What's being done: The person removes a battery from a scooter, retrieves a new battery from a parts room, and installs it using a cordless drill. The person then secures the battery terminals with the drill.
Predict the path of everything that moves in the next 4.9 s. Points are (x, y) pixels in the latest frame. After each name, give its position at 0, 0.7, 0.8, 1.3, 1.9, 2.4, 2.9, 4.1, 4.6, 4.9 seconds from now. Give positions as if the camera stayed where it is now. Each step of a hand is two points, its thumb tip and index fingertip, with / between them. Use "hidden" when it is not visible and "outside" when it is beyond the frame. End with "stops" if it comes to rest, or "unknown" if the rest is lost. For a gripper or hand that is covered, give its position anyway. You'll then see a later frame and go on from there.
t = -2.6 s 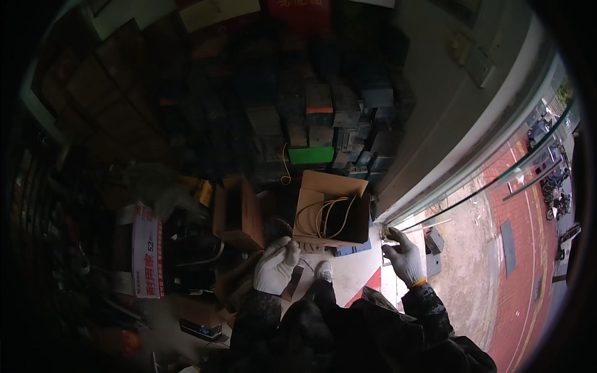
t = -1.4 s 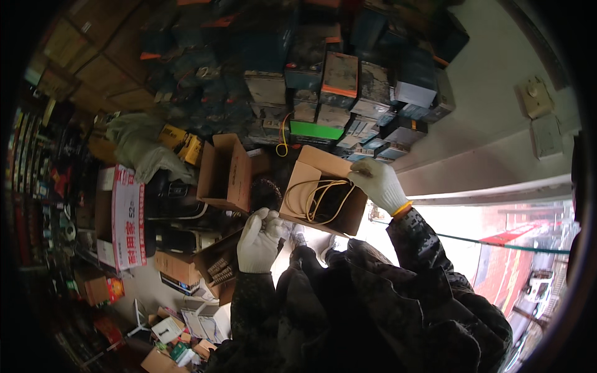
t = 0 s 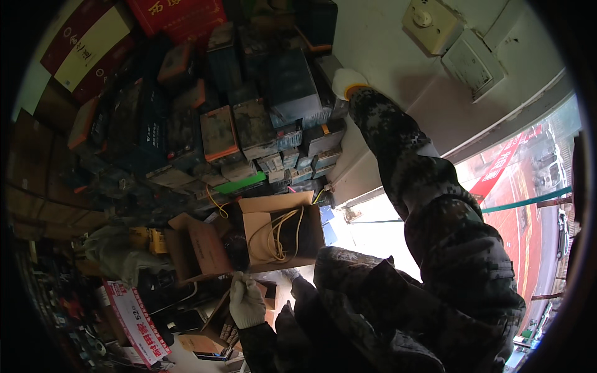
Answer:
left hand: (236, 282)/(239, 272) (235, 277)/(239, 268) (236, 276)/(239, 267) (239, 267)/(243, 257) (258, 209)/(275, 201) (273, 211)/(281, 201) (250, 260)/(257, 253) (253, 260)/(261, 252) stops
right hand: (337, 85)/(339, 85) (337, 85)/(336, 79) (337, 84)/(337, 77) (337, 82)/(335, 75) (301, 146)/(296, 136) (334, 51)/(332, 45) (323, 51)/(324, 51) (322, 55)/(320, 50) stops

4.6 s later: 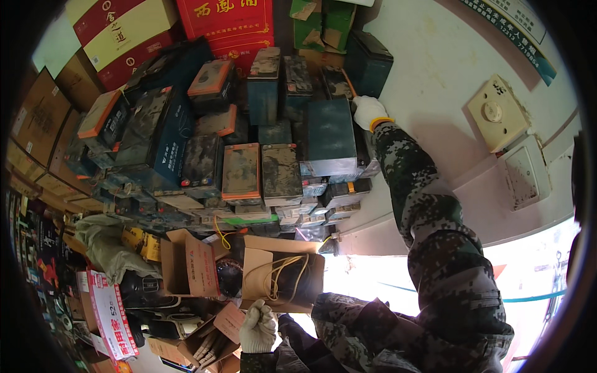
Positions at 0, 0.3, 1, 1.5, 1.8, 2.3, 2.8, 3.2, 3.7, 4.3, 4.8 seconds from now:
handful of small metal screws: hidden hidden hidden (256, 294) (257, 294) (258, 295) (275, 287) (291, 331) (424, 358) (464, 339) (463, 340)
left hand: (250, 311)/(259, 303) (251, 309)/(261, 301) (254, 324)/(267, 313) (230, 290)/(256, 273) (231, 292)/(256, 272) (233, 290)/(258, 274) (255, 275)/(281, 266) (273, 315)/(303, 316) (421, 351)/(435, 344) (468, 327)/(469, 331) (469, 327)/(470, 332)
right hand: (361, 111)/(357, 104) (363, 109)/(361, 102) (349, 114)/(347, 111) (363, 101)/(362, 95) (365, 97)/(365, 89) (372, 91)/(376, 87) (291, 292)/(288, 283) (335, 334)/(337, 321) (423, 361)/(429, 355) (464, 343)/(468, 336) (464, 340)/(466, 336)

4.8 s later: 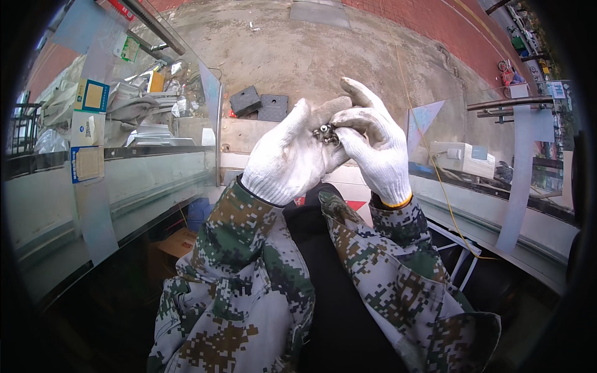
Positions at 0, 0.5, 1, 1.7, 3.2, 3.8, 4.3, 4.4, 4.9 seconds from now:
handful of small metal screws: (326, 134) (321, 128) (304, 110) hidden outside hidden hidden hidden outside
left hand: (298, 98)/(349, 104) (294, 97)/(345, 103) (286, 92)/(314, 86) (231, 70)/(233, 63) outside outside outside outside outside
right hand: (342, 133)/(339, 120) (338, 141)/(336, 123) (340, 122)/(344, 90) (365, 34)/(359, 32) outside outside outside (391, 11)/(390, 13) outside

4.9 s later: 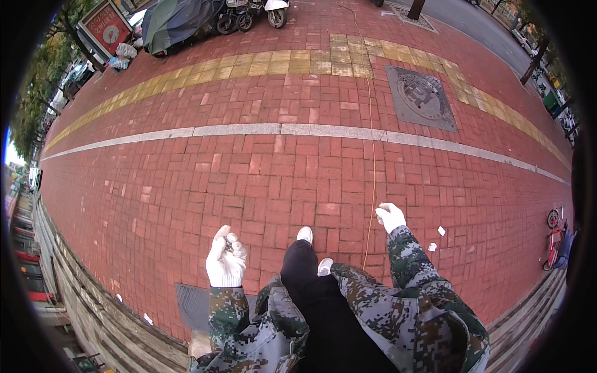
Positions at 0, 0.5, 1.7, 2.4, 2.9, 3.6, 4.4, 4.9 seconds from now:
left hand: (218, 242)/(223, 233) (243, 133)/(250, 129) (282, 39)/(290, 41) (297, 13)/(299, 14) (284, 1)/(288, 2) outside outside outside
right hand: (378, 211)/(379, 207) (400, 220)/(400, 221) (389, 143)/(389, 145) (386, 103)/(388, 105) (362, 54)/(362, 57) (379, 70)/(378, 72) (368, 40)/(369, 43) (342, 31)/(344, 36)

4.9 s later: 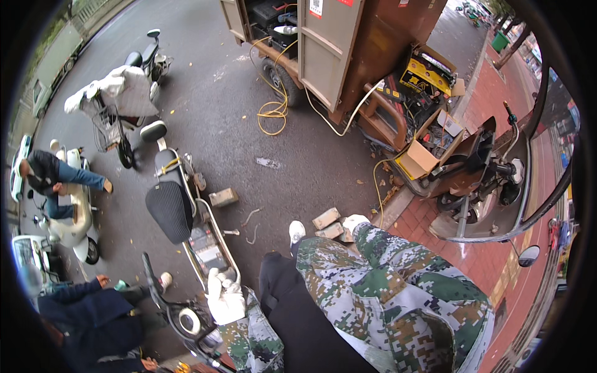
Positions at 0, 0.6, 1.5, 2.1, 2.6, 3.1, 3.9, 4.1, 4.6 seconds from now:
handful of small metal screws: hidden hidden hidden hidden hidden (322, 239) (305, 244) (304, 241) hidden
blue cordless drill: (289, 18) (289, 18) (289, 18) (343, 17) (248, 11) (258, 143) (295, 155) (305, 155) (323, 155)
left hand: (215, 278)/(216, 268) (205, 216)/(215, 215) (270, 250)/(269, 242) (303, 176)/(298, 174) (312, 190)/(293, 194) (315, 261)/(307, 252) (292, 251)/(288, 240) (294, 245)/(291, 236) (299, 225)/(299, 223)
right hand: (345, 223)/(347, 223) (363, 197)/(365, 196) (366, 78)/(366, 69) (354, 30)/(356, 30) (260, 21)/(259, 21) (282, 142)/(275, 155) (320, 162)/(312, 165) (330, 164)/(325, 166) (342, 164)/(335, 167)

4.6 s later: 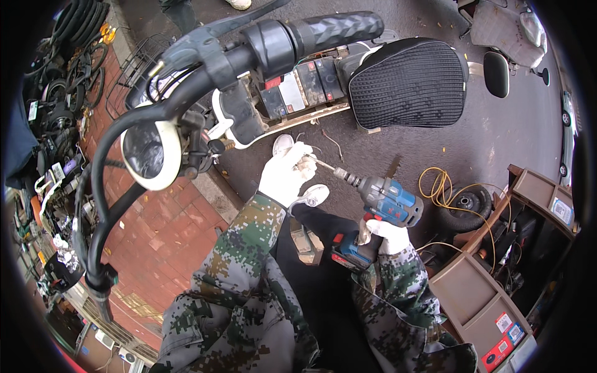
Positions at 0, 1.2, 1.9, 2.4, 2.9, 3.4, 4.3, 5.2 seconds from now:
blue cordless drill: (385, 203) (391, 157) (392, 181) (401, 165) (402, 130) (401, 109) (405, 100) (390, 71)
left hand: (310, 158)/(312, 157) (312, 68)/(339, 84) (339, 41)/(339, 37) (337, 53)/(337, 51) (334, 54)/(334, 53) (338, 50)/(337, 49) (344, 44)/(344, 52) (330, 39)/(327, 42)
right hand: (372, 224)/(369, 213) (378, 168)/(371, 143) (377, 193)/(373, 169) (383, 176)/(379, 151) (382, 138)/(378, 142) (383, 122)/(380, 125) (391, 116)/(388, 122) (372, 93)/(377, 107)

